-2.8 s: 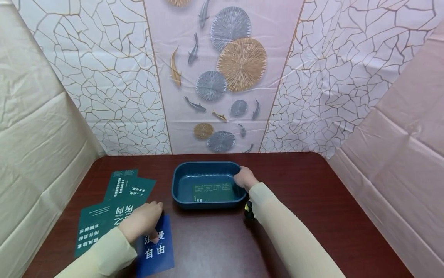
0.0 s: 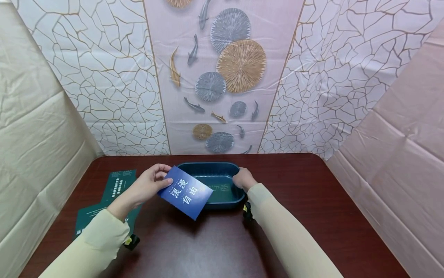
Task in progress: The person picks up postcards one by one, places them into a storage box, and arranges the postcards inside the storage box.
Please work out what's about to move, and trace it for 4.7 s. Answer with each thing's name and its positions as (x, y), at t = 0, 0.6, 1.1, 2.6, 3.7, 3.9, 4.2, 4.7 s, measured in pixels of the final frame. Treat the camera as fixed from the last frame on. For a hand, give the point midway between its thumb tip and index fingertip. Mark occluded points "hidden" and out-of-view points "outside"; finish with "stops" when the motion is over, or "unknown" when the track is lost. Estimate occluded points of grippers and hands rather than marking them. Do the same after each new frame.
blue postcard with white characters: (185, 192) (196, 183) (206, 181) (214, 190) stops
left hand: (177, 174) (187, 168) (200, 169) (208, 186) stops

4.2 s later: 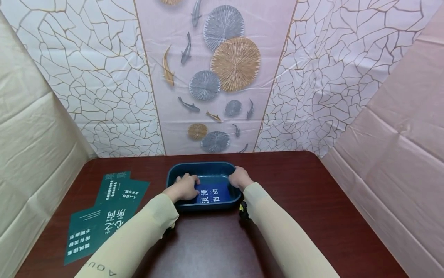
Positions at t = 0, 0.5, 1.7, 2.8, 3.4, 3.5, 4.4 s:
left hand: (205, 188) (206, 188) (202, 185) (136, 203) unknown

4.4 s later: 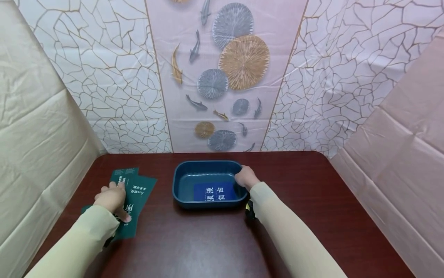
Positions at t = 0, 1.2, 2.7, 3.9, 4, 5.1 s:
green postcard with four large characters: (127, 212) (128, 214) (132, 209) (147, 176) (152, 166) (202, 172)
left hand: (131, 199) (131, 198) (132, 194) (150, 164) (152, 158) (205, 160)

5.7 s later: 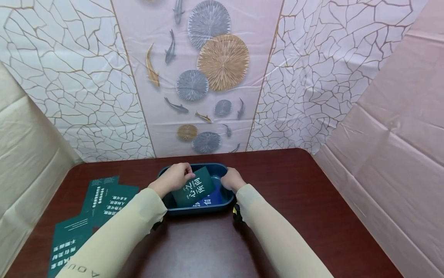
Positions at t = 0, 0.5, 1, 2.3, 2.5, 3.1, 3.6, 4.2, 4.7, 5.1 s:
green postcard with four large characters: (193, 187) (196, 191) (198, 192) (200, 195) stops
left hand: (197, 176) (197, 184) (196, 187) (200, 190) (201, 190) (200, 192) (198, 190) (157, 172) (123, 194) (118, 200)

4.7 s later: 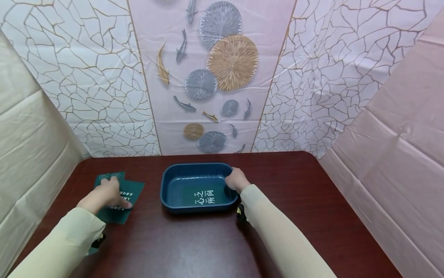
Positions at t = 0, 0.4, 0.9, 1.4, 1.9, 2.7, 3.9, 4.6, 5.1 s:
green postcard with four lines of small text: (122, 200) (122, 200) (123, 199) (123, 199) (123, 200) (122, 200) (127, 196) (136, 178) (155, 151)
left hand: (129, 190) (125, 195) (125, 194) (126, 194) (126, 194) (126, 198) (128, 189) (136, 169) (150, 151)

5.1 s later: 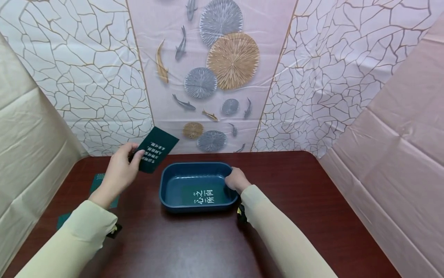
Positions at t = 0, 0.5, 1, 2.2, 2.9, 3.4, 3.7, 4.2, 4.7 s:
green postcard with four lines of small text: (153, 151) (183, 161) (196, 178) (204, 190) (204, 193) stops
left hand: (148, 150) (179, 159) (195, 171) (200, 187) (201, 191) stops

